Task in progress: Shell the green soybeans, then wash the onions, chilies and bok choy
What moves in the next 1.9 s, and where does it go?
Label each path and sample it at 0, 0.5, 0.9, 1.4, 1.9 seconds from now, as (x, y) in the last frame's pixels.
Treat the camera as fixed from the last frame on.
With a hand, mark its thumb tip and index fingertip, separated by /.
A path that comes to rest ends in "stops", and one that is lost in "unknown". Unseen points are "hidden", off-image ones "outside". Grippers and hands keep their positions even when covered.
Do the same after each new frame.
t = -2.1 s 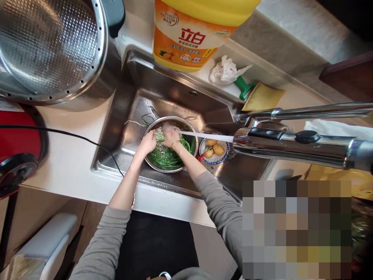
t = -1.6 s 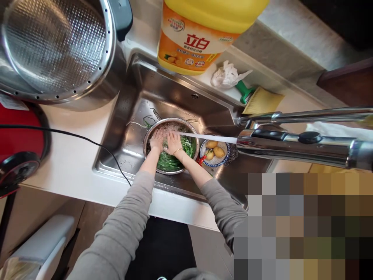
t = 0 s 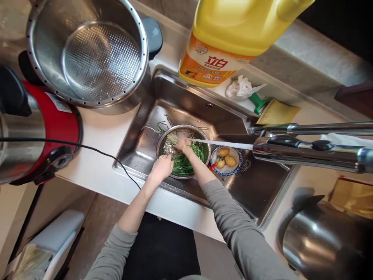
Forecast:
bunch of green onions: (182, 158) (192, 168) (273, 233) hidden hidden
steel basin with red outside: (183, 152) (180, 154) (180, 157) (185, 175) (182, 157)
left hand: (172, 161)/(171, 156) (164, 168)/(167, 161) (171, 176)/(173, 162) (247, 202)/(249, 178) (190, 165)/(189, 164)
right hand: (175, 145)/(178, 142) (192, 164)/(195, 150) (274, 224)/(268, 222) unknown

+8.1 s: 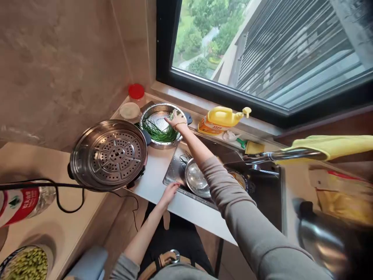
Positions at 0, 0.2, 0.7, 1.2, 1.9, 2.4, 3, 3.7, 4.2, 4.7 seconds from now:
steel basin with red outside: (200, 178) (203, 177) (206, 176) (225, 178) (202, 151) (206, 177) stops
long green chili: hidden hidden (241, 202) (241, 202) (241, 202) (236, 201) (251, 192) (236, 174) (243, 171) (252, 168)
long red chili: hidden hidden (232, 203) (232, 203) (232, 203) (235, 195) (234, 191) (215, 166) (217, 167) (220, 179)
left hand: (178, 186)/(181, 185) (186, 182)/(189, 182) (192, 174)/(191, 177) (213, 172)/(212, 175) (203, 167)/(201, 172) (194, 172)/(193, 175) (219, 175)/(219, 174) (216, 171)/(215, 175) (217, 174)/(215, 176) (214, 171)/(207, 168)
right hand: (164, 118)/(175, 112) (201, 144)/(200, 137) (263, 173)/(262, 171) (241, 169)/(236, 163) (224, 159)/(223, 159) (235, 210)/(229, 201) (231, 192)/(233, 189) (217, 153)/(215, 159) (219, 152)/(216, 157) (224, 160)/(218, 169)

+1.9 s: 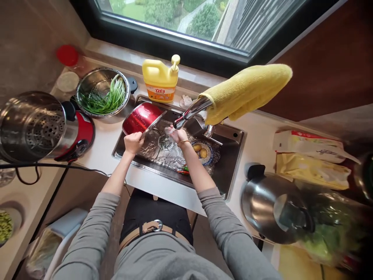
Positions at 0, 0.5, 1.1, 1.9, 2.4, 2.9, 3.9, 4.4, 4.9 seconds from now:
steel basin with red outside: (143, 121) (166, 148) stops
long green chili: (185, 169) (187, 167) (187, 156) (163, 139) (164, 135) (159, 129) (157, 135) (158, 133) (165, 144)
long red chili: (182, 172) (192, 162) (183, 158) (162, 134) (162, 135) (164, 147) stops
left hand: (143, 136)/(140, 141) (151, 144)/(149, 146) (169, 144)/(172, 143) (164, 140)/(166, 144) (164, 142)/(165, 146) (162, 141)/(159, 138) (156, 132)/(162, 133) (163, 148)/(164, 145) (166, 151)/(171, 148)
right hand: (171, 127)/(171, 127) (191, 175)/(189, 168) (183, 159)/(186, 157) (167, 122)/(167, 129) (167, 120)/(166, 126) (166, 127)/(164, 138) (169, 121)/(167, 126) unknown

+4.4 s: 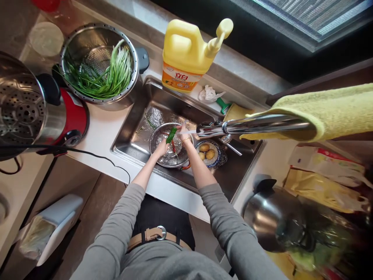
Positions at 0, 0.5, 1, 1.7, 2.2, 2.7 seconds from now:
long green chili: (171, 135) (181, 153) stops
long red chili: (173, 147) (177, 148) (184, 140) (186, 132) (191, 125) (185, 134)
left hand: (169, 144)/(169, 141) (172, 149)/(178, 146) (181, 145)/(180, 144) (184, 132)/(185, 134) (188, 126)/(190, 127) (185, 134)/(183, 137)

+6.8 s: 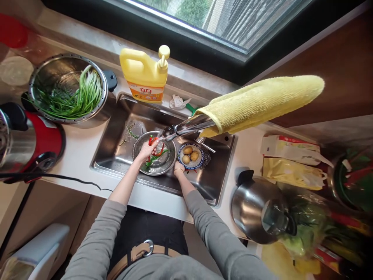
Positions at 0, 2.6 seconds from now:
long red chili: (152, 141) (146, 150)
curved red chili: (159, 153) (148, 152)
left hand: (161, 141)/(156, 146) (152, 161)/(151, 157)

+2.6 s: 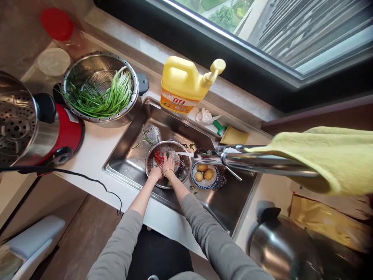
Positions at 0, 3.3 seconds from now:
long red chili: (159, 158) (176, 197)
curved red chili: (160, 159) (194, 193)
reddish-brown cutting board: (332, 113) outside
left hand: (164, 170)/(163, 165) (346, 150)/(340, 152)

